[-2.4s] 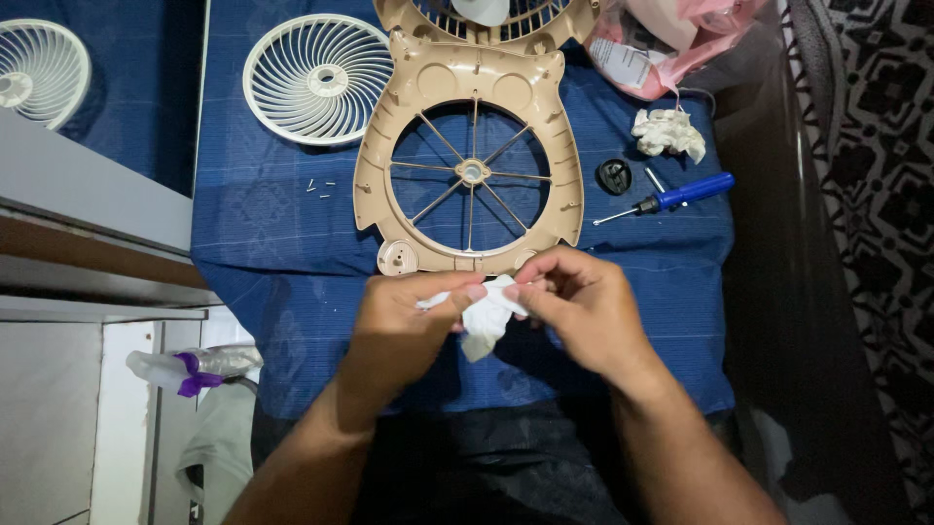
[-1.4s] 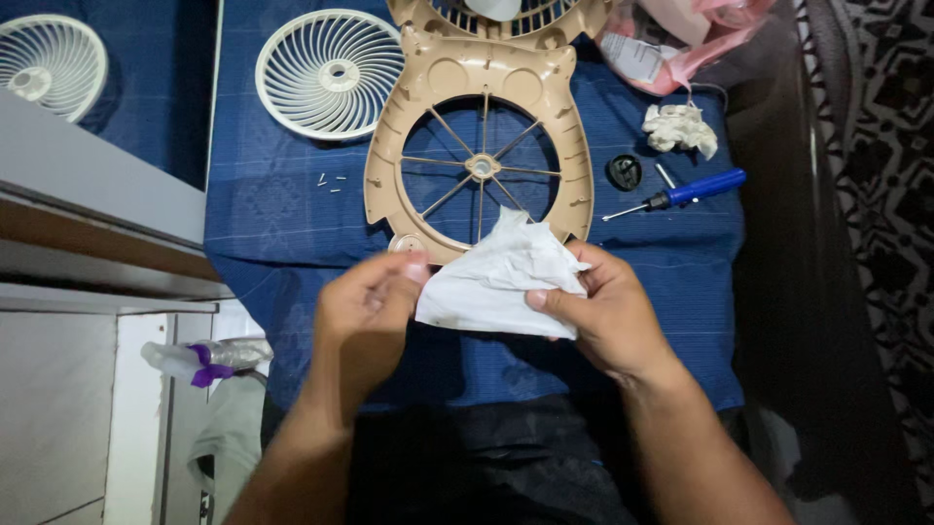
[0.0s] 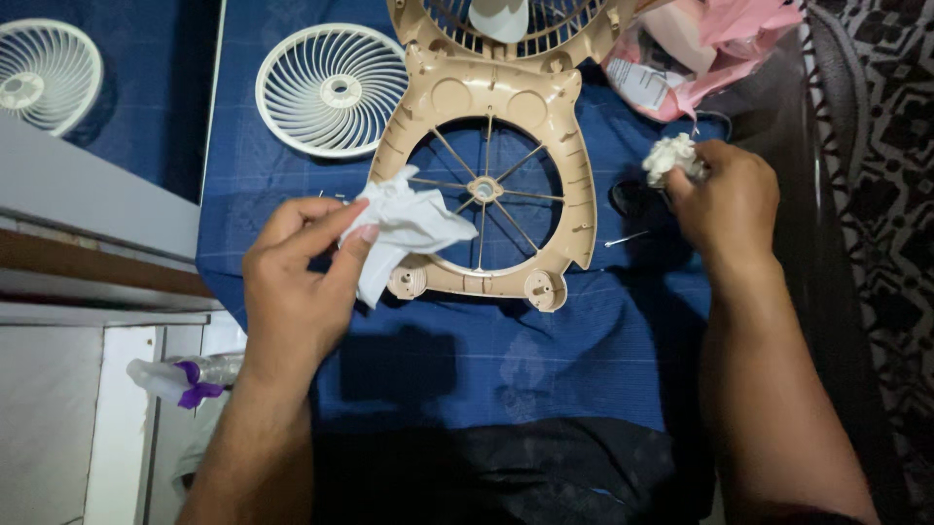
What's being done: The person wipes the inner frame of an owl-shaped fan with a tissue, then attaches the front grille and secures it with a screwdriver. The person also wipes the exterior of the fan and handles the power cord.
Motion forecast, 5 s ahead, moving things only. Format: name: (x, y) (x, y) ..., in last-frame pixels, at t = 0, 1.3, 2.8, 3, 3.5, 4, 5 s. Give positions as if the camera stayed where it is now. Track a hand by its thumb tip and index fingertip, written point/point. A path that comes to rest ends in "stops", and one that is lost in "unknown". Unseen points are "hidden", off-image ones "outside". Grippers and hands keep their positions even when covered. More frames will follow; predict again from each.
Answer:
white wet wipe: (404, 227) (411, 196) (420, 192) (415, 195) (426, 204) (437, 199) (529, 295)
crumpled off-white tissue wad: (671, 157) (488, 211) (680, 169) (675, 178) (533, 221) (695, 145) (695, 145)
left hand: (371, 228)/(363, 198) (385, 202)/(388, 182) (392, 198)/(386, 183) (384, 200)/(376, 185) (397, 210)/(392, 193) (399, 211)/(395, 193) (503, 300)/(529, 232)
right hand: (672, 167)/(694, 149) (504, 220)/(511, 209) (672, 180)/(677, 166) (663, 188)/(676, 148) (548, 223)/(543, 203) (710, 157)/(750, 117) (559, 284)/(554, 252)

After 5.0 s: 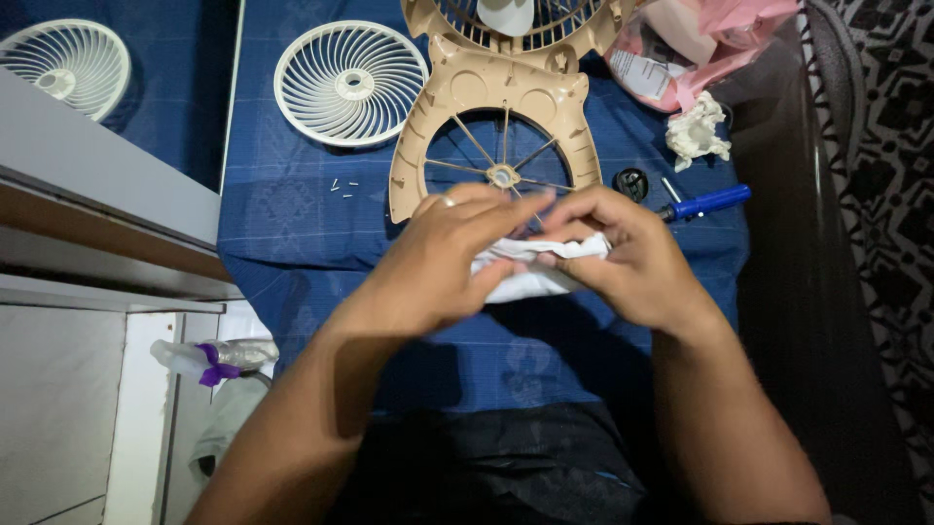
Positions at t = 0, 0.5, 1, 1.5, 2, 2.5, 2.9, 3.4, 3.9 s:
white wet wipe: (537, 267) (524, 206) (501, 237) (542, 257) (530, 189) (535, 183) (509, 214) (539, 246) (514, 230)
left hand: (512, 271)/(536, 203) (516, 198)/(504, 171) (406, 178)/(367, 137) (400, 185)/(403, 170) (404, 188)/(406, 167) (403, 196)/(405, 174) stops
right hand: (565, 257)/(560, 227) (557, 180)/(577, 158) (512, 213)/(524, 199) (556, 244)/(558, 230) (557, 182)/(556, 159) (502, 213)/(508, 187) (510, 206)/(518, 207) (553, 249)/(554, 243) (510, 245)/(517, 226)

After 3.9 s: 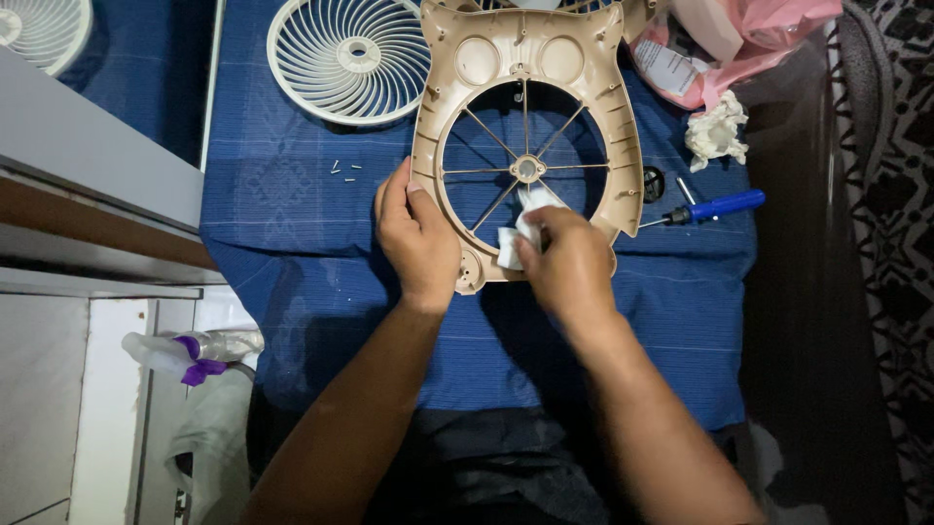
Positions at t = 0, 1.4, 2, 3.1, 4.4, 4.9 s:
white wet wipe: (527, 223) (638, 133) (594, 160) (531, 156) (532, 164) (522, 79)
right hand: (521, 239)/(529, 219) (660, 138)/(658, 120) (610, 155)/(603, 137) (549, 167)/(537, 156) (570, 168)/(550, 154) (547, 81)/(540, 83)

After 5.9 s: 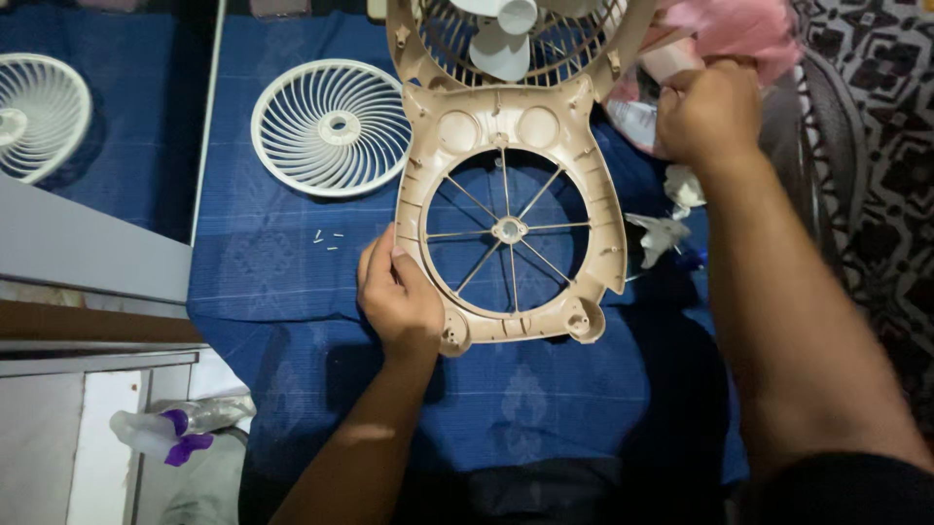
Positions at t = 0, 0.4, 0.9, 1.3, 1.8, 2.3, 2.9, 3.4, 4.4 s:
white tissue sheet: hidden (660, 70) (609, 199) (483, 231) (495, 214) (491, 214) (446, 205) (451, 180) (596, 136)
pink plastic tissue pack: (718, 51) (714, 51) (697, 74) stops
right hand: (669, 94)/(675, 88) (667, 97)/(663, 104) (626, 181)/(658, 154) (471, 229)/(477, 173) (473, 235)/(490, 193) (488, 238)/(487, 233) (460, 192)/(458, 191) (462, 198)/(463, 176) (585, 152)/(597, 164)

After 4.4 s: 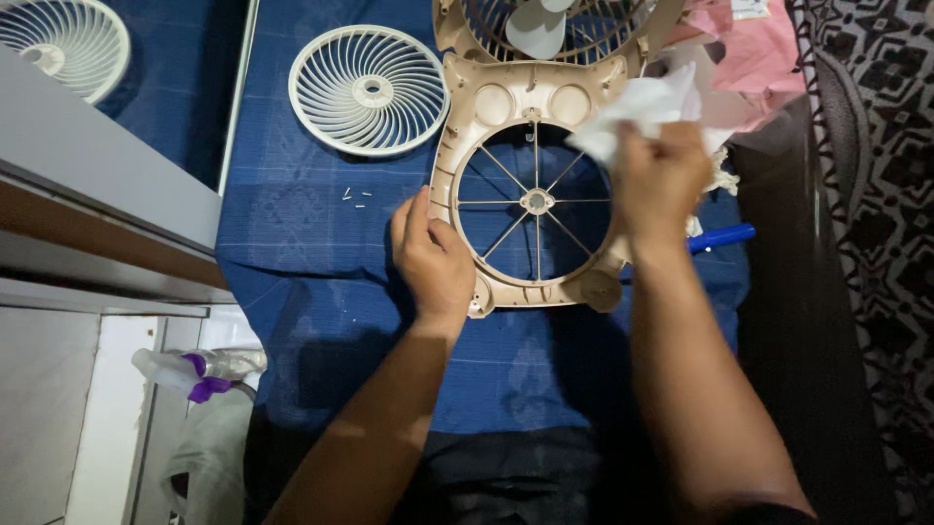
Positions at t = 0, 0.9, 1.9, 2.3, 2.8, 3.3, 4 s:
white tissue sheet: (638, 114) (508, 169) (496, 230) (481, 243) (592, 174) (540, 259) (517, 183)
right hand: (626, 129)/(635, 142) (525, 178)/(532, 178) (519, 244)/(516, 236) (508, 285)/(490, 258) (618, 196)/(630, 158) (565, 273)/(557, 258) (529, 219)/(518, 203)

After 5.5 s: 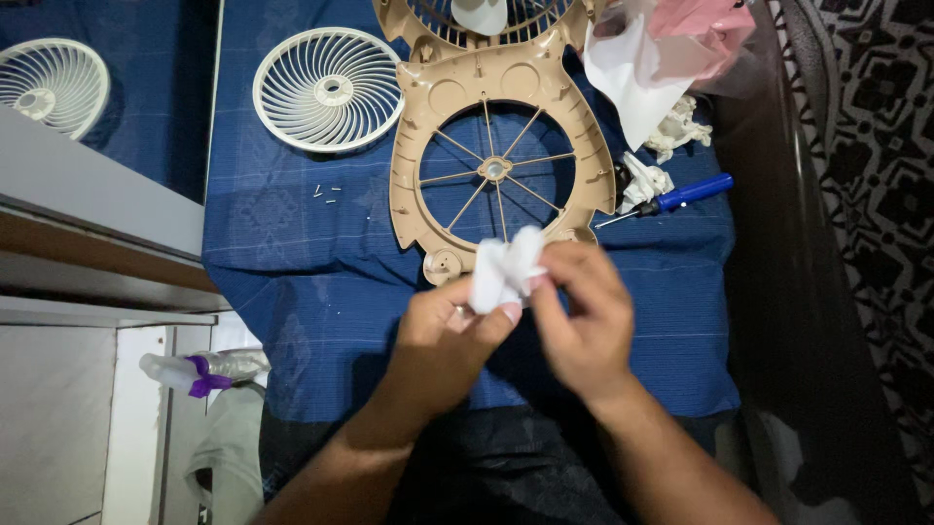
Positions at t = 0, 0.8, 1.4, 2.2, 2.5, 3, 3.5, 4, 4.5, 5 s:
beige owl-shaped fan frame: (495, 165) (495, 165) (495, 165) (495, 165) (495, 165) (479, 159) (481, 158) (486, 160) (477, 156) (510, 154)
white tissue sheet: (505, 270) (509, 261) (510, 338) (519, 261) (539, 122) (489, 139) (553, 97) (516, 159) (563, 158) (611, 140)
left hand: (515, 307)/(529, 291) (493, 302)/(478, 274) (489, 356)/(504, 332) (490, 297)/(493, 268) (389, 172)/(367, 171) (385, 157)/(384, 170) (388, 158)/(387, 163) (395, 161)/(395, 163) (367, 158)/(363, 144) (388, 220)/(375, 173)
right hand: (533, 282)/(531, 265) (526, 283)/(535, 269) (515, 354)/(498, 300) (529, 271)/(524, 241) (541, 120)/(547, 107) (497, 134)/(493, 127) (563, 96)/(560, 83) (526, 152)/(520, 144) (595, 151)/(577, 142) (626, 141)/(627, 133)

